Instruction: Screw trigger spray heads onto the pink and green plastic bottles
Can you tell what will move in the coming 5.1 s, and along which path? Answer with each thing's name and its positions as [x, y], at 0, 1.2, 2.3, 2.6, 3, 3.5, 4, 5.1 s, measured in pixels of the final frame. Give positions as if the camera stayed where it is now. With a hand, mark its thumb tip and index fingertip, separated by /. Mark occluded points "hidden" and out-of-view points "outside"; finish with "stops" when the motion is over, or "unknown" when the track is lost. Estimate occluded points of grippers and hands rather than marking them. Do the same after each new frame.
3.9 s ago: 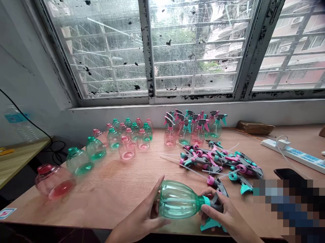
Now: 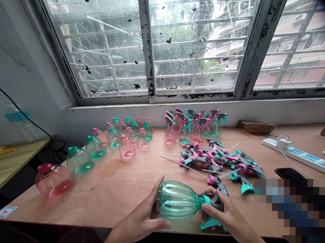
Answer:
left hand: [169, 227]/[163, 177] [169, 227]/[164, 181] [170, 218]/[162, 176] [170, 230]/[163, 179] [171, 231]/[162, 176] [170, 232]/[162, 177] [168, 229]/[164, 177] [168, 228]/[164, 177]

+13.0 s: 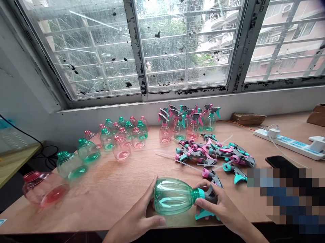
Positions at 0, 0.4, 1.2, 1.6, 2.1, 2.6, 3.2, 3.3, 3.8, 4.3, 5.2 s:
left hand: [163, 220]/[156, 177] [162, 216]/[155, 176] [163, 223]/[160, 180] [158, 224]/[157, 178] [164, 232]/[156, 178] [165, 226]/[158, 176] [164, 221]/[156, 176] [162, 219]/[155, 177] [164, 226]/[156, 177] [164, 227]/[156, 176] [162, 218]/[157, 178]
right hand: [195, 198]/[195, 191] [195, 200]/[195, 193] [196, 205]/[195, 196] [196, 204]/[196, 197] [196, 202]/[196, 196] [197, 196]/[197, 194] [196, 200]/[197, 197] [196, 201]/[197, 197] [196, 202]/[196, 196] [196, 204]/[197, 198] [197, 201]/[197, 198]

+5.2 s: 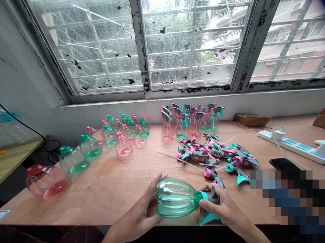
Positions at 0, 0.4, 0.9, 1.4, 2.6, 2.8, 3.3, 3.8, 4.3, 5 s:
left hand: [163, 215]/[159, 176] [165, 221]/[159, 176] [163, 217]/[160, 177] [166, 223]/[161, 176] [165, 224]/[158, 175] [165, 221]/[162, 177] [166, 224]/[160, 176] [167, 232]/[159, 175] [166, 229]/[160, 175] [166, 239]/[160, 176]

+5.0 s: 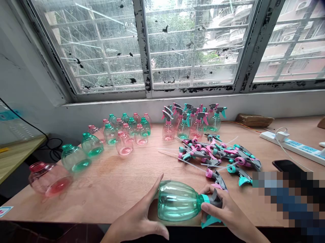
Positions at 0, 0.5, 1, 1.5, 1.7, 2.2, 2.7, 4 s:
green spray bottle with teal and grey trigger head: [184, 201] [188, 210] [223, 163] [248, 130] [240, 121] [219, 120] [212, 126] [212, 124]
left hand: [168, 238]/[161, 176] [171, 235]/[168, 182] [182, 215]/[175, 177] [212, 179]/[207, 161] [216, 153]/[213, 145] [219, 147]/[219, 142] [221, 152]/[220, 147] [227, 150]/[219, 144]
right hand: [200, 203]/[201, 201] [208, 209]/[206, 212] unknown

